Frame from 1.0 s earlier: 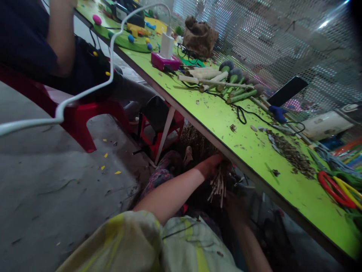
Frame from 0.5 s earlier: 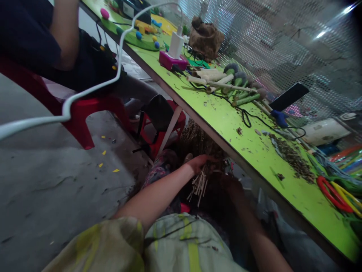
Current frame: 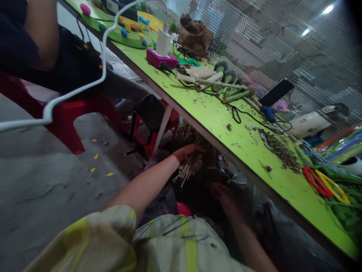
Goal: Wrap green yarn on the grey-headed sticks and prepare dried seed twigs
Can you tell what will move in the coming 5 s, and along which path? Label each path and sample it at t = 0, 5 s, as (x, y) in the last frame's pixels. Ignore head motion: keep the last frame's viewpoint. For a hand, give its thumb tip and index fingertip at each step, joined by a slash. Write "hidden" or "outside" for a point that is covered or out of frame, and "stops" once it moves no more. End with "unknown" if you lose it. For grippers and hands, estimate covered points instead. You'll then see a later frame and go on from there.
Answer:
right hand: (215, 186)/(213, 185) (347, 241)/(324, 237)

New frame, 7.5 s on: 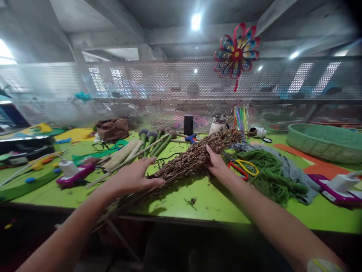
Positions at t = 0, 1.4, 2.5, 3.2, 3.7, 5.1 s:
bundle of dried brown seed twigs: (167, 175) (167, 161) (167, 153) (160, 155) (154, 179) (149, 174)
scissors with red and yellow handles: (241, 167) (241, 167) (244, 156) (263, 157) hidden (226, 189)
left hand: (163, 179)/(157, 157) (177, 162)/(176, 153) (190, 148)/(184, 140) (180, 154)/(174, 145) (157, 183)/(160, 165) (169, 171)/(165, 160)
right hand: (206, 146)/(205, 149) (209, 147)/(209, 149) (237, 160)/(237, 157) (251, 149)/(245, 154) unknown

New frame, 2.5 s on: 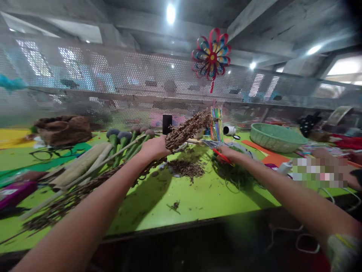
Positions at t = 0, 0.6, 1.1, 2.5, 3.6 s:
bundle of dried brown seed twigs: (144, 159) (136, 162) (130, 191) (123, 186) (140, 177)
scissors with red and yellow handles: (221, 155) (238, 158) hidden (208, 190) (210, 188)
left hand: (170, 152)/(164, 143) (160, 159)/(153, 149) (134, 196)/(136, 174) (148, 179)/(142, 167) (137, 182)/(136, 165)
right hand: (215, 159)/(214, 156) (227, 150)/(222, 155) unknown

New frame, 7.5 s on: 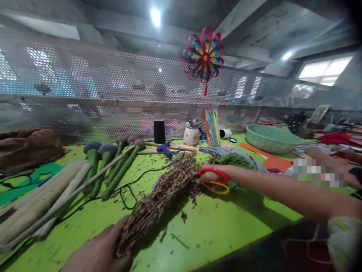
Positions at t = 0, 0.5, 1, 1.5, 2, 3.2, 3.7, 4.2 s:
bundle of dried brown seed twigs: hidden (127, 225) (120, 224) (112, 224) (104, 223) (116, 230) (98, 246) hidden
scissors with red and yellow handles: (208, 179) (230, 185) (213, 183) (211, 185) (218, 182) (242, 204) (223, 210) (219, 199)
right hand: (200, 182)/(207, 187) (221, 191)/(231, 204) (203, 188)/(210, 196) (205, 190)/(212, 192) (209, 190)/(218, 195) (235, 213)/(235, 213) (217, 226)/(211, 216) (206, 206)/(217, 208)

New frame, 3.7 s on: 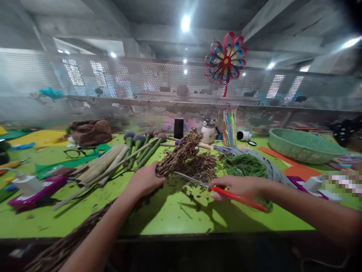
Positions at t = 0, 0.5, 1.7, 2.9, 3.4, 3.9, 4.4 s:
bundle of dried brown seed twigs: (133, 195) hidden (154, 189) (156, 196) (155, 198) stops
scissors with red and yellow handles: (222, 191) (220, 183) (212, 177) (207, 174) stops
right hand: (213, 197)/(212, 196) (208, 185)/(218, 191) (208, 186)/(210, 187) (201, 179)/(209, 184) (199, 179)/(204, 183) (202, 177)/(209, 184) (199, 176)/(206, 179)

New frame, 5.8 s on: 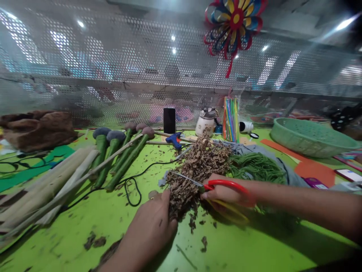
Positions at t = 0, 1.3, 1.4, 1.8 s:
bundle of dried brown seed twigs: (143, 236) (125, 231) (125, 233) (128, 227)
scissors with red and yellow handles: (215, 192) (235, 201) (234, 202) (245, 219)
left hand: (166, 221)/(171, 204) (161, 206)/(165, 187) (162, 206)/(165, 189) (164, 204)/(166, 192)
right hand: (205, 198)/(215, 207) (225, 204)/(231, 218) (223, 207)/(230, 219) (230, 224)/(251, 248)

